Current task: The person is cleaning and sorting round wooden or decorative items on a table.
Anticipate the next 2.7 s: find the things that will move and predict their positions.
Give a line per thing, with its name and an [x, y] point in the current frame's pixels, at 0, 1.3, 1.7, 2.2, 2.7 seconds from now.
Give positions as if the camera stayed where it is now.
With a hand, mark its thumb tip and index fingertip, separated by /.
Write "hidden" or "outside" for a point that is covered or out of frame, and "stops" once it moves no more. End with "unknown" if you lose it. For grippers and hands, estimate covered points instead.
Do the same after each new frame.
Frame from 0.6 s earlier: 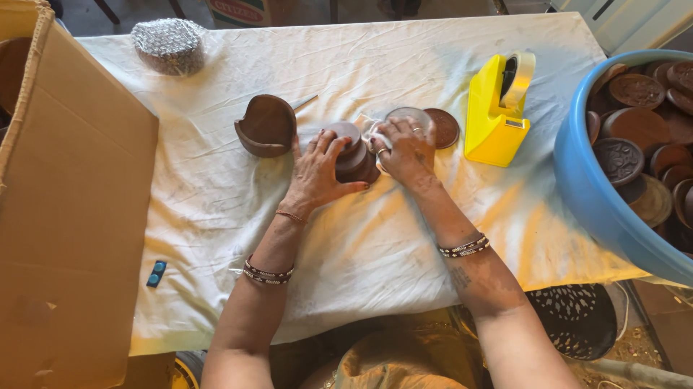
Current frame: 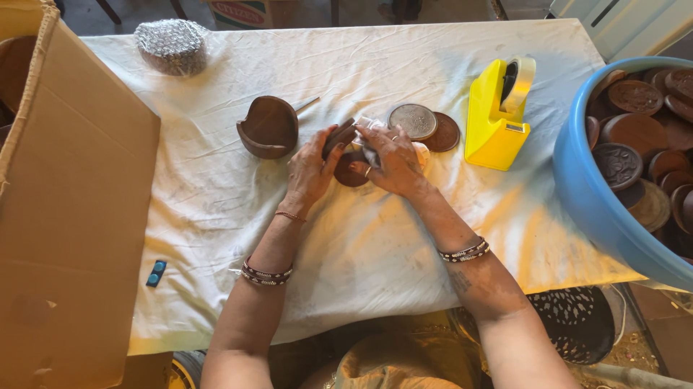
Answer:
wooden coaster holder: [269, 126] [269, 126] [269, 126] [269, 126] [284, 142]
brown carved wooden coaster: [337, 136] [329, 148] [268, 124] [345, 154] [356, 140]
dark carved wooden coaster: [343, 139] [370, 135] [366, 133] [365, 129] hidden
white cleaning cloth: [398, 147] [384, 160] [384, 155] [412, 156] [418, 158]
left hand: [344, 147]/[336, 127] [310, 128]/[314, 127] [243, 120]/[230, 108] [321, 135]/[318, 123] [260, 148]/[235, 119]
right hand: [355, 164]/[360, 124] [384, 135]/[388, 120] [373, 142]/[378, 124] [353, 157]/[360, 140] [362, 141]/[371, 133]

